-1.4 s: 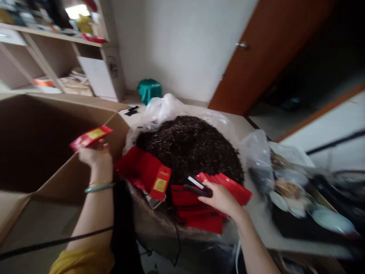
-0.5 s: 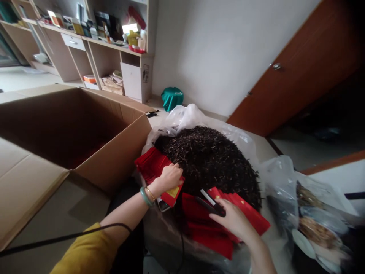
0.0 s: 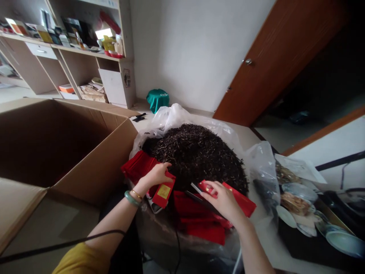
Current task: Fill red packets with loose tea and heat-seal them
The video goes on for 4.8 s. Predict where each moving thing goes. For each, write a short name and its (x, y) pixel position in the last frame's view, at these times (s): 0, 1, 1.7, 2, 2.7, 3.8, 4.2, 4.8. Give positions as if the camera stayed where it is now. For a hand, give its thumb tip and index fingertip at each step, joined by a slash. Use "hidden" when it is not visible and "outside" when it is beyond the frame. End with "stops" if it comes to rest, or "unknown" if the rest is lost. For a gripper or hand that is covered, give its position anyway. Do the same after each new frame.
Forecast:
red packet with gold label: (164, 190) (163, 190) (197, 188) (195, 194) (190, 196) (199, 182) (195, 188) (197, 185)
black handheld heat sealer: (204, 198) (210, 193) (210, 193) (210, 193) (210, 193) (210, 193) hidden hidden
left hand: (169, 179)/(173, 165) (177, 170)/(180, 169) (197, 184)/(199, 182) (198, 187)/(193, 193) (197, 182)/(192, 189) (194, 180)/(195, 180) (191, 176)/(188, 182) (195, 190)/(199, 177)
right hand: (202, 192)/(202, 184) (188, 222)/(187, 217) (205, 183)/(207, 186) (206, 184)/(205, 171) (201, 186)/(197, 176) (205, 184)/(199, 182) (195, 189)/(198, 204) (203, 184)/(199, 196)

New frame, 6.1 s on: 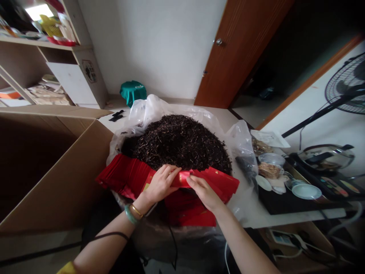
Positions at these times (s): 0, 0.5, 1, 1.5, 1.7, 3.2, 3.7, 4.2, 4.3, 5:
red packet with gold label: (181, 179) (181, 180) (181, 179) (181, 179) (181, 179) (175, 168) (175, 167) (174, 166) (174, 166) (171, 162)
handful of dark tea leaves: hidden hidden hidden hidden hidden hidden hidden hidden (187, 153) (180, 151)
left hand: (179, 184)/(183, 168) (180, 183)/(181, 171) (179, 182)/(182, 172) (180, 182)/(181, 173) (180, 181)/(181, 173) (176, 173)/(173, 164) (176, 171)/(173, 163) (175, 171)/(172, 162) (175, 170)/(171, 162) (173, 167)/(169, 159)
right hand: (186, 177)/(180, 185) (184, 181)/(177, 183) (183, 183)/(175, 181) (183, 183)/(176, 181) (184, 182)/(176, 180) (175, 160)/(176, 146) (176, 160)/(174, 158) (180, 161)/(179, 161) (186, 159)/(183, 156) (182, 157)/(176, 153)

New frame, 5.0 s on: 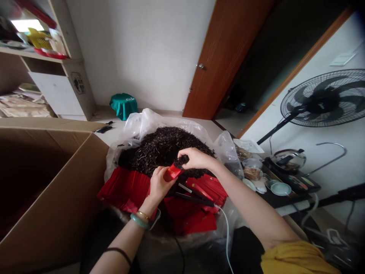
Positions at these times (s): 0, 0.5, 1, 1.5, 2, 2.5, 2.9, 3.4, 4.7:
red packet with gold label: (173, 172) (173, 173) (173, 172) (174, 174) (175, 173) (178, 177) (181, 177) (180, 181) (182, 187)
handful of dark tea leaves: (182, 161) (180, 163) (179, 163) (179, 165) (179, 166) (183, 170) (185, 172) (183, 174) hidden
left hand: (174, 176)/(171, 169) (174, 176)/(171, 169) (175, 176)/(171, 169) (176, 177)/(172, 170) (176, 178)/(173, 170) (178, 181)/(176, 173) (179, 182)/(178, 174) (179, 184)/(177, 172) (188, 186)/(183, 179)
right hand: (184, 166)/(178, 163) (182, 168)/(171, 155) (180, 167)/(170, 154) (179, 166)/(174, 167) (184, 159)/(178, 156) (190, 169)/(184, 167) (190, 173)/(186, 170) (182, 180)/(181, 173) (189, 178)/(190, 181)

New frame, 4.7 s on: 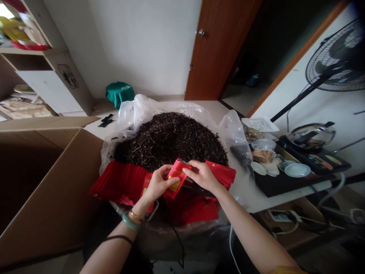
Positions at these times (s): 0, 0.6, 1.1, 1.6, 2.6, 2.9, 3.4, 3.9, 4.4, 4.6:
red packet with gold label: (176, 179) (176, 179) (176, 180) (174, 186) (173, 189) (177, 191) (174, 193) (174, 191) (178, 191) (178, 191)
left hand: (181, 179)/(177, 170) (181, 178)/(178, 170) (182, 179)/(179, 171) (179, 174)/(178, 171) (178, 176)/(176, 177) (174, 181)/(174, 182) (182, 201)/(180, 187) (179, 196)/(178, 188) (180, 188)/(181, 187) (179, 185)/(181, 186)
right hand: (183, 169)/(184, 172) (183, 168)/(180, 170) (183, 168)/(182, 165) (180, 173)/(179, 178) (179, 176)/(178, 177) (178, 190)/(176, 173) (177, 199)/(177, 188) (177, 197)/(178, 189) (182, 185)/(186, 188) (181, 183)/(183, 183)

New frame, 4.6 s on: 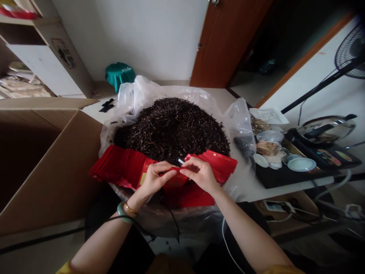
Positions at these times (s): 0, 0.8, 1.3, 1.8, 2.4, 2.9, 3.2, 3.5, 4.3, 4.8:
red packet with gold label: (175, 177) (176, 178) (176, 178) (175, 176) (175, 175) (175, 174) (176, 175) (175, 175) (166, 168) (166, 168)
left hand: (177, 172)/(179, 172) (180, 171)/(179, 174) (178, 170)/(180, 170) (183, 177)/(184, 168) (187, 181)/(181, 182) (186, 178)/(175, 184) (186, 178)/(177, 184) (184, 177)/(181, 179) (175, 166)/(174, 167) (176, 166)/(173, 167)
right hand: (179, 170)/(181, 170) (179, 170)/(179, 171) (179, 171)/(180, 172) (179, 172)/(180, 174) (179, 172)/(180, 173) (178, 172)/(179, 174) (183, 166)/(182, 169) (195, 154)/(195, 150) (192, 162)/(193, 156) (185, 176)/(185, 166)

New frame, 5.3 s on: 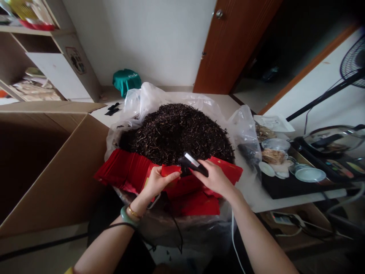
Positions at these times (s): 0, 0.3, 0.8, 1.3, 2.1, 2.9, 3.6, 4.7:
red packet with gold label: (171, 174) (172, 178) (175, 181) (175, 181) (174, 181) (175, 181) (172, 178) (169, 177)
black handheld heat sealer: (195, 166) (191, 174) (189, 177) (188, 176) (187, 177) (188, 176) (193, 172) (189, 173)
left hand: (181, 173)/(179, 173) (186, 182)/(182, 183) (188, 187)/(187, 183) (187, 187)/(186, 182) (188, 186)/(187, 179) (189, 186)/(186, 180) (184, 174)/(180, 179) (178, 167)/(176, 169)
right hand: (194, 172)/(193, 162) (191, 183)/(188, 167) (188, 183)/(184, 173) (188, 181)/(184, 170) (186, 183)/(181, 173) (186, 182)/(182, 171) (190, 183)/(189, 168) (185, 182)/(187, 173)

